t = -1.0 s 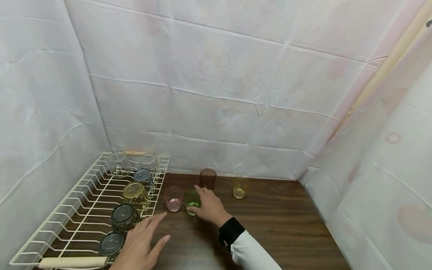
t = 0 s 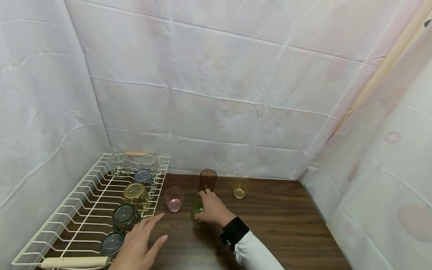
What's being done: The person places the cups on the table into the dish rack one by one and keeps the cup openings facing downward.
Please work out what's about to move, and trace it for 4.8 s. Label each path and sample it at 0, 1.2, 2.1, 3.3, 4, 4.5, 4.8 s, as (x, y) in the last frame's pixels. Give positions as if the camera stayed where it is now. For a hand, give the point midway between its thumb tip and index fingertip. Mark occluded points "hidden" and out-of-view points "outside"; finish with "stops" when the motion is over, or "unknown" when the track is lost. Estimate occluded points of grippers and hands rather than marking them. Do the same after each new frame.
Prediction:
green glass cup: (198, 208) (211, 196) (229, 194) (216, 201) (211, 206) (205, 203) hidden
left hand: (165, 227) (170, 226) (171, 225) (210, 197) (214, 199) (208, 196) unknown
right hand: (194, 208) (212, 196) (234, 191) (219, 198) (213, 203) (208, 200) unknown

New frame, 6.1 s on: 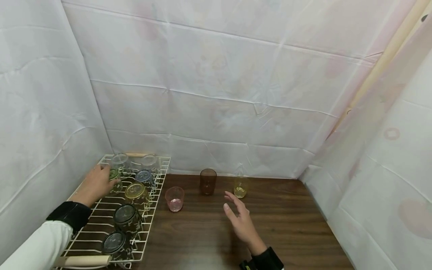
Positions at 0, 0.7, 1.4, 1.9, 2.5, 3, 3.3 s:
left hand: (110, 174) (108, 173) (108, 173) (108, 174) (110, 171) (121, 184) (132, 192)
right hand: (224, 199) (225, 201) (223, 203) (220, 205) (215, 204) (204, 206) (193, 200)

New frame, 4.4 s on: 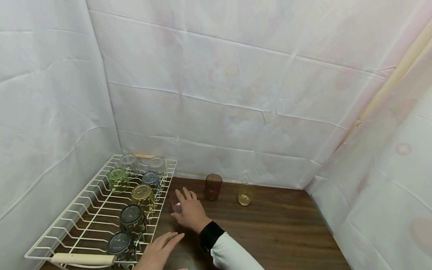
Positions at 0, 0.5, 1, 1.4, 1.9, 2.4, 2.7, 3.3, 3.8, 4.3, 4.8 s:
pink glass cup: (177, 202) (180, 205) (181, 208) (183, 209) (186, 213) (202, 207) (216, 204) (222, 206) (223, 205) (222, 208) (215, 213)
left hand: (184, 252) (181, 256) (177, 256) (178, 254) (180, 243) (185, 242) (186, 245) (185, 246) (185, 247) (199, 231) (217, 208)
right hand: (171, 204) (179, 203) (180, 206) (180, 208) (186, 211) (206, 203) (219, 199) (226, 201) (226, 201) (224, 203) (218, 209)

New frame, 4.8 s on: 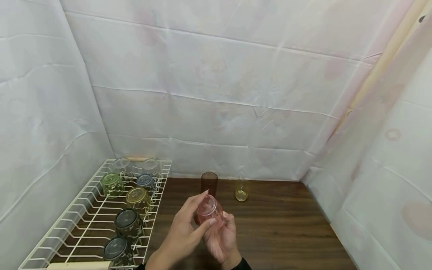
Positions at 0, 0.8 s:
pink glass cup: (210, 211) (184, 201)
left hand: (212, 207) (181, 199)
right hand: (213, 207) (208, 200)

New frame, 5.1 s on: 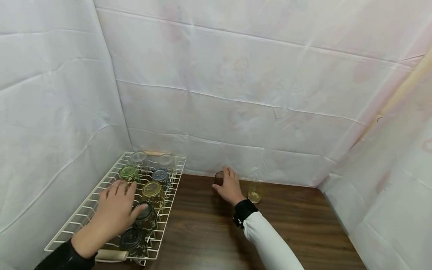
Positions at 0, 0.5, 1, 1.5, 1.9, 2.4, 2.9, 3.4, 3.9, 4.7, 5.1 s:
brown glass cup: (220, 181) (220, 183) (220, 185) (233, 183) (243, 194) (240, 197) (240, 200) (233, 203) (233, 207) (217, 205) (181, 203)
left hand: (138, 195) (160, 212) (164, 217) (167, 218) (170, 216) (175, 218) (193, 213) (227, 201) (232, 201) (215, 202) (179, 199)
right hand: (217, 176) (217, 181) (218, 181) (241, 180) (250, 195) (245, 198) (245, 200) (238, 204) (235, 205) (226, 204) (230, 203)

